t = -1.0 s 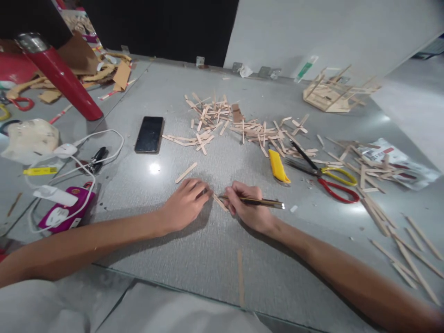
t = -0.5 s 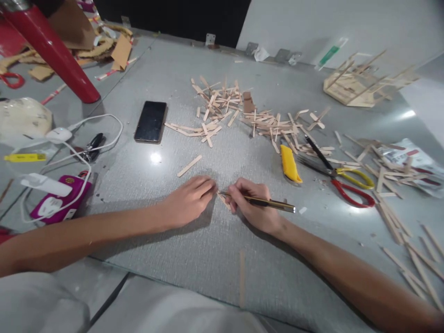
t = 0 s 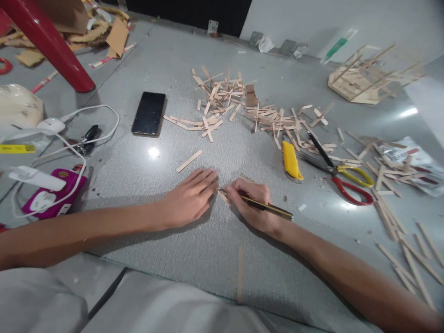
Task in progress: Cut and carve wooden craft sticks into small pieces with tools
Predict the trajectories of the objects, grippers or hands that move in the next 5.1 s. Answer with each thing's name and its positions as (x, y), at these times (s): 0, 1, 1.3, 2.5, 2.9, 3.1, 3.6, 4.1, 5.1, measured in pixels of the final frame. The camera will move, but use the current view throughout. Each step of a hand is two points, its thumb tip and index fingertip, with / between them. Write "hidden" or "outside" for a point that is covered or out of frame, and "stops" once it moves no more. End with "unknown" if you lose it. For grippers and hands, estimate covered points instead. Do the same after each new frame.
black and gold craft knife: (257, 203) (255, 208) (266, 203) (275, 179) (275, 179) (276, 180) (273, 179) (266, 186) (260, 201)
wooden craft stick: (224, 198) (222, 195) (220, 192) (223, 192) (225, 183) (226, 184) (222, 190) (220, 187) (219, 205)
left hand: (208, 197)/(219, 185) (206, 203)/(217, 184) (204, 202)/(214, 181) (210, 187)/(213, 189) (209, 182)/(212, 186) (209, 182)/(212, 186) (208, 185)/(214, 190) (201, 193)/(212, 184) (205, 196)/(210, 198)
right hand: (226, 187)/(236, 203) (227, 191)/(232, 207) (236, 183)/(232, 195) (261, 162)/(242, 159) (261, 162)/(245, 163) (261, 163)/(247, 165) (260, 162)/(246, 167) (240, 171)/(239, 181) (237, 185)/(226, 194)

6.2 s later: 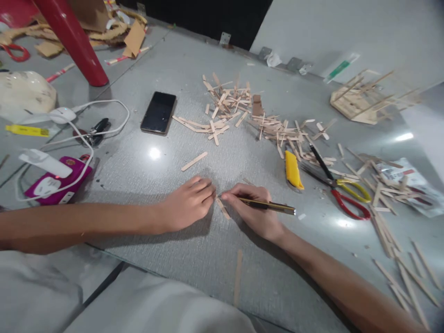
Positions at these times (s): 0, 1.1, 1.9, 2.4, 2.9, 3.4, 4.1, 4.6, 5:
black and gold craft knife: (259, 203) (285, 181) (270, 195) (268, 196) (257, 217) (262, 205) (266, 198) (265, 198) (262, 198)
wooden craft stick: (222, 208) (229, 199) (231, 200) (231, 200) (227, 204) (227, 204) (228, 202) (227, 200) (228, 198)
left hand: (210, 199)/(215, 197) (203, 199)/(224, 190) (209, 200)/(228, 192) (208, 201)/(222, 187) (211, 200)/(224, 189) (211, 200)/(223, 187) (208, 199)/(222, 188) (210, 198)/(219, 185) (209, 199)/(218, 185)
right hand: (222, 196)/(226, 207) (298, 148)/(281, 179) (280, 177)/(268, 200) (270, 176)/(264, 202) (252, 201)/(250, 223) (264, 183)/(258, 213) (279, 168)/(265, 201) (272, 172)/(264, 203) (273, 173)/(261, 202)

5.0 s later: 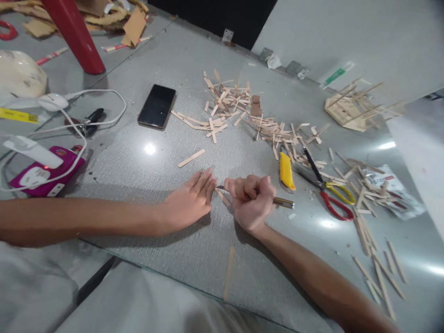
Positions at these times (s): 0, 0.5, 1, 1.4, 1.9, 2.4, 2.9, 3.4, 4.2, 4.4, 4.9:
black and gold craft knife: (257, 196) (255, 196) (255, 196) (256, 198) (255, 196) (252, 200) (252, 200) (255, 203) (258, 196) (258, 188) (251, 176)
right hand: (269, 172)/(255, 201) (267, 173)/(252, 200) (266, 173)/(252, 200) (268, 174)/(252, 201) (266, 173)/(253, 200) (257, 180)/(249, 205) (249, 186)/(251, 207) (254, 179)/(253, 206) (254, 173)/(256, 198) (253, 167)/(257, 191) (231, 166)/(241, 165)

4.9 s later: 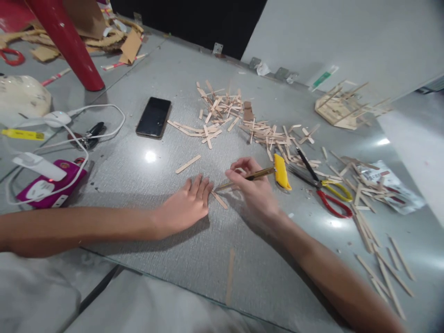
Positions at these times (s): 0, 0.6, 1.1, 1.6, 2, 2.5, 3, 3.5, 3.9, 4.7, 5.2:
black and gold craft knife: (245, 179) (241, 175) (236, 175) (233, 176) (236, 174) (239, 172) (240, 172) (234, 177) (234, 177) (233, 175) (241, 169)
wooden craft stick: (219, 199) (218, 198) (218, 198) (219, 198) (220, 200) (221, 199) (219, 200) (219, 201) (219, 200) (219, 201) (210, 196)
left hand: (200, 197)/(210, 185) (198, 199)/(209, 186) (197, 198)/(210, 185) (197, 197)/(210, 185) (199, 198)/(210, 186) (196, 203)/(213, 194) (201, 207)/(212, 195) (201, 206)/(213, 194) (201, 206)/(212, 194) (200, 204)/(212, 194) (199, 194)/(202, 198)
right hand: (225, 170)/(236, 169) (251, 161)/(262, 154) (242, 162)/(251, 159) (235, 168)/(236, 171) (221, 182)/(221, 187) (222, 185)/(221, 190) (229, 193)/(223, 197) (227, 193)/(222, 195) (224, 191)/(221, 193) (223, 189)/(218, 194) (213, 200)/(206, 198)

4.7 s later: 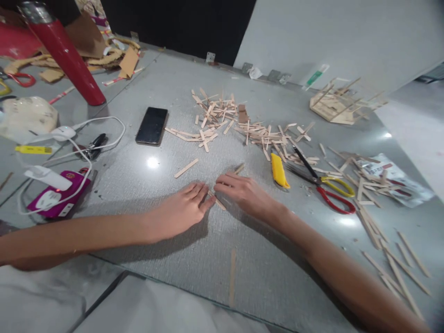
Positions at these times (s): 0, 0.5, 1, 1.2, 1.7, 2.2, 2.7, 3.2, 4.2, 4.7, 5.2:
black and gold craft knife: (230, 177) (240, 171) stops
wooden craft stick: (219, 203) (209, 198) (214, 201) (217, 202) (224, 206) (237, 208) (230, 210) (224, 212) (220, 207) (257, 189) (280, 175)
red and yellow handled scissors: (321, 182) (321, 182) (321, 182) (321, 182) (321, 182) (321, 182) (321, 182) (321, 182) (321, 182) (323, 184) (349, 170)
left hand: (200, 207)/(211, 197) (198, 197)/(201, 201) (206, 199)/(206, 205) (206, 203)/(205, 209) (222, 211)/(218, 215) (220, 218)/(221, 217) (216, 209)/(220, 213) (215, 211)/(219, 221) (212, 205)/(209, 213) (233, 190)/(238, 194) (255, 184)/(251, 187)
right hand: (222, 191)/(217, 196) (212, 202)/(205, 200) (218, 207)/(212, 209) (217, 209)/(211, 211) (236, 206)/(225, 211) (235, 213)/(233, 208) (233, 210)/(234, 208) (228, 213)/(229, 216) (246, 190)/(243, 183) (319, 166)/(322, 159) (321, 177)/(327, 181)

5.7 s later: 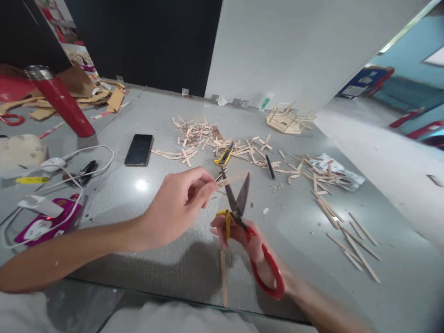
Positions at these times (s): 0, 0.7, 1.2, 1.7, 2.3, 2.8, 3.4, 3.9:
wooden craft stick: (230, 179) (243, 210) (243, 213) (243, 214) (243, 213) (243, 212) (243, 210) (242, 200)
red and yellow handled scissors: (239, 220) (234, 230) (236, 235) (235, 236) (236, 237) (235, 237) (235, 236) (237, 233)
left hand: (218, 186)/(214, 197) (229, 213)/(227, 226) (227, 216)/(229, 227) (226, 217)/(227, 229) (225, 218)/(226, 230) (225, 217)/(226, 229) (227, 215)/(226, 227) (229, 205)/(226, 218)
right hand: (258, 242)/(215, 227) (231, 251)/(217, 239) (228, 250)/(231, 258) (230, 255)/(231, 261) (231, 259)/(230, 261) (230, 260)/(230, 262) (228, 257)/(227, 259) (229, 253)/(221, 248)

